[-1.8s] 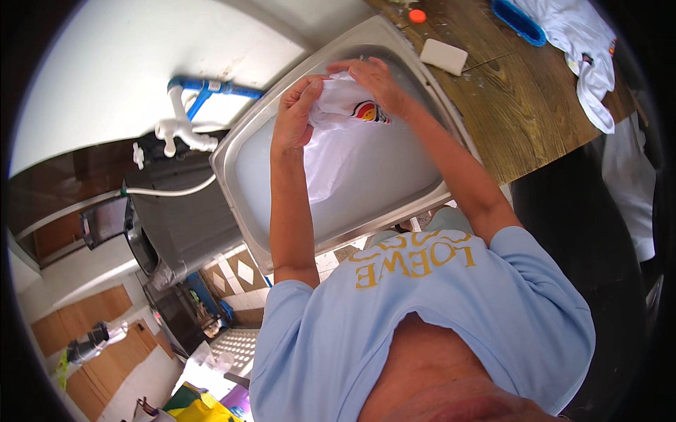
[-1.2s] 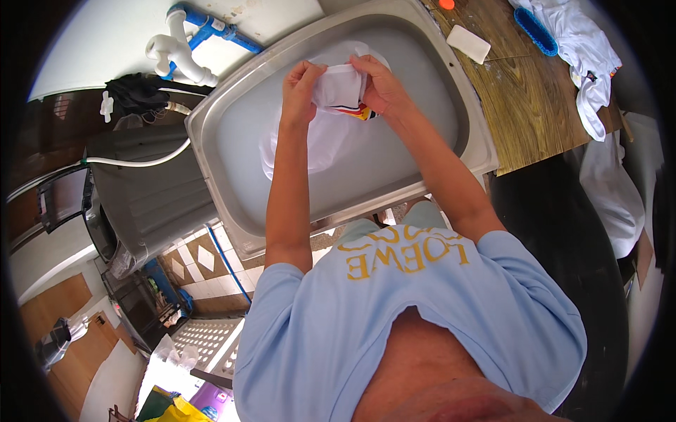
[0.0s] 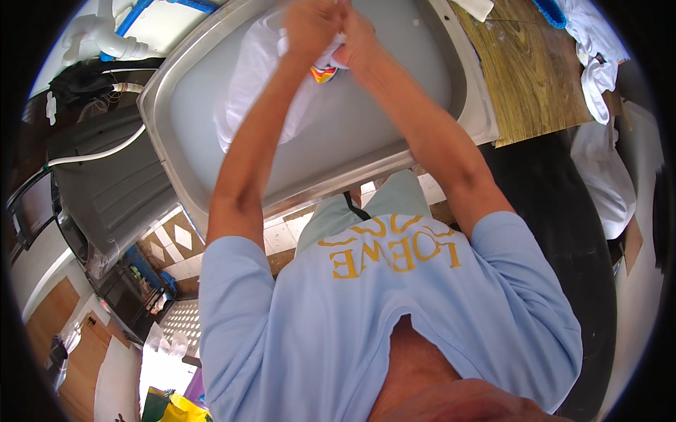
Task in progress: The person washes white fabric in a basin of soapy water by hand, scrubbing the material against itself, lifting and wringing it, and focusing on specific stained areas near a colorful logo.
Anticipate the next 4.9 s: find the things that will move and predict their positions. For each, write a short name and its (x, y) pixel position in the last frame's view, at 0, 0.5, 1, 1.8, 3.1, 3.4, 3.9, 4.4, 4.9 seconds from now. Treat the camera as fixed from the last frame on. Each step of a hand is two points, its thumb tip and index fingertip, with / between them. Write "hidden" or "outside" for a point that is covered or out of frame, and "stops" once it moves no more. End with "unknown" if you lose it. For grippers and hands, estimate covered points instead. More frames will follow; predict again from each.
white shirt with colorful logo: (264, 79) (264, 81) (262, 76) (271, 81) (272, 77) (300, 76) (306, 80) (294, 74) (267, 67)
left hand: (316, 7)/(313, 13) (335, 7)/(329, 13) (328, 2)/(320, 11) (362, 21)/(352, 28) (342, 5)/(337, 14) outside/(301, 22) (314, 10)/(303, 33) (305, 15)/(304, 21) outside/(328, 10)
right hand: (338, 2)/(322, 15) (342, 4)/(330, 17) (344, 1)/(334, 15) (332, 7)/(325, 21) outside/(329, 8) outside/(338, 15) outside/(333, 6) outside/(327, 7) outside/(322, 8)

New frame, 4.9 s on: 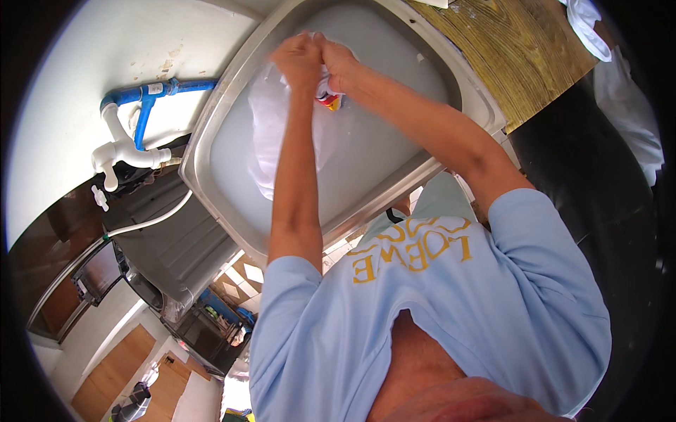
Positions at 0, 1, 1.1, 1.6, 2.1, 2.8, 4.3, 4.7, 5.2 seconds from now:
white shirt with colorful logo: (280, 118) (286, 92) (284, 84) (279, 92) (291, 119) (292, 118) (293, 118) (293, 121) (302, 121)
left hand: (312, 38)/(312, 50) (408, 54)/(405, 52) (419, 60)/(417, 60) (422, 65)/(421, 58) outside outside (380, 46)/(378, 59) (326, 39)/(323, 49) (272, 59)/(278, 76)
right hand: (314, 37)/(307, 49) (316, 47)/(319, 64) (313, 47)/(316, 63) (303, 47)/(304, 67) (297, 49)/(300, 67) (303, 34)/(301, 49) (323, 38)/(319, 50) (319, 43)/(310, 57) (314, 36)/(316, 54)

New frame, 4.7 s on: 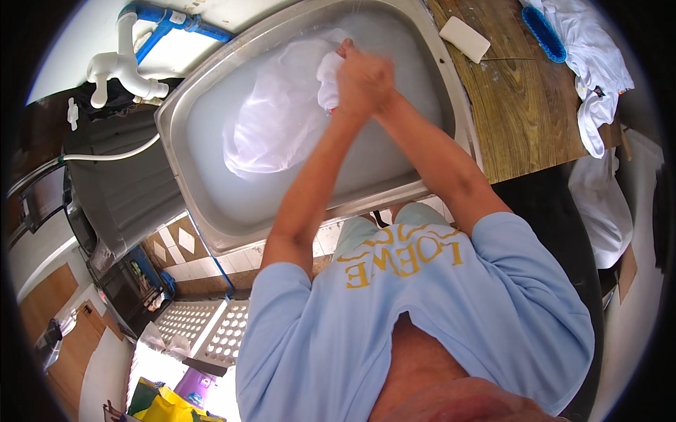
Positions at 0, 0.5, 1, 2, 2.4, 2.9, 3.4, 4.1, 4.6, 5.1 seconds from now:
white shirt with colorful logo: (285, 108) (294, 110) (289, 114) (279, 124) (279, 123) (279, 127) (280, 122) (284, 126) (290, 121) (279, 117)
left hand: (349, 43)/(341, 51) (292, 41)/(288, 59) (305, 88)/(304, 86) (269, 86)/(267, 80) (260, 83)/(259, 74) (261, 82)/(262, 72) (266, 80)/(270, 91) (308, 95)/(307, 69) (314, 70)/(326, 65) (346, 75)/(357, 67)
right hand: (342, 44)/(328, 53) (340, 35)/(334, 53) (342, 27)/(340, 48) (303, 90)/(299, 82) (298, 92)/(297, 85) (289, 113)/(283, 107) (290, 111)/(288, 102) (307, 72)/(303, 74) (356, 50)/(359, 53) (391, 64)/(392, 51)

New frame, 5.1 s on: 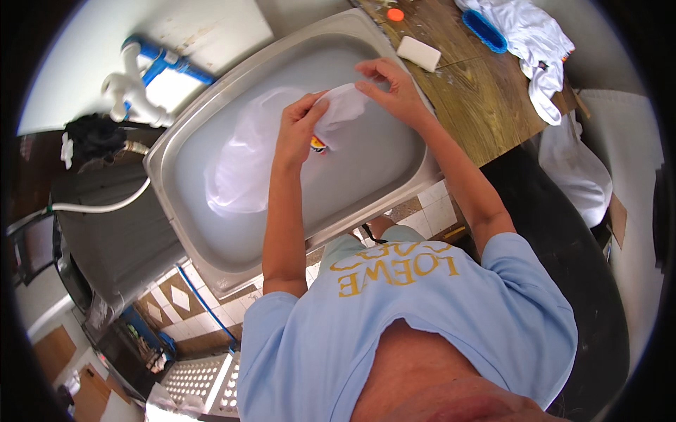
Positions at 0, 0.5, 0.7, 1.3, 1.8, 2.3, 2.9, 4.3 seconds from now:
white shirt with colorful logo: (269, 146) (268, 145) (268, 145) (269, 145) (265, 143) (284, 137) (254, 155) (256, 144)
white soap bar: (419, 54) (409, 47) (422, 32) (326, 85) (418, 57) stops
left hand: (326, 100)/(334, 93) (329, 101)/(336, 96) (333, 103)/(339, 96) (345, 113)/(353, 109) (327, 96)/(338, 89) (274, 87)/(288, 95) (311, 78)/(304, 84) (322, 74)/(319, 78)
right hand: (362, 86)/(362, 74) (416, 57)/(404, 40) (412, 40)/(406, 22) (318, 92)/(320, 72) (349, 64)/(341, 68) (322, 69)/(329, 73) (320, 68)/(301, 86) (330, 60)/(315, 73)

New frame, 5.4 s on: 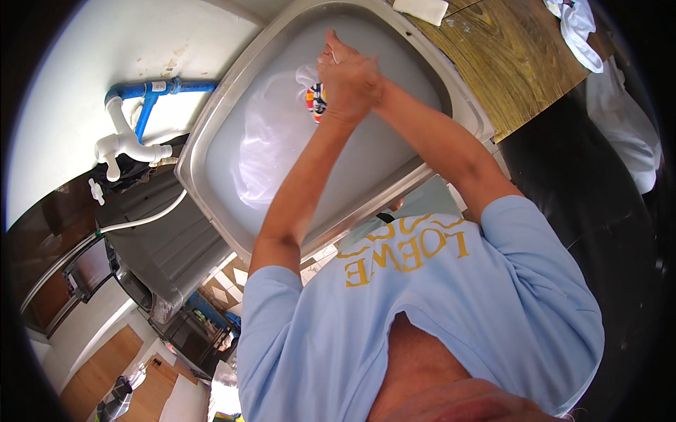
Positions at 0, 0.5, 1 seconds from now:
white shirt with colorful logo: (277, 132) (284, 131) (272, 145)
left hand: (344, 49)/(339, 62) (304, 48)/(303, 71) (321, 55)/(319, 56)
right hand: (328, 32)/(327, 55) (332, 28)/(326, 47) (327, 51)/(324, 62)

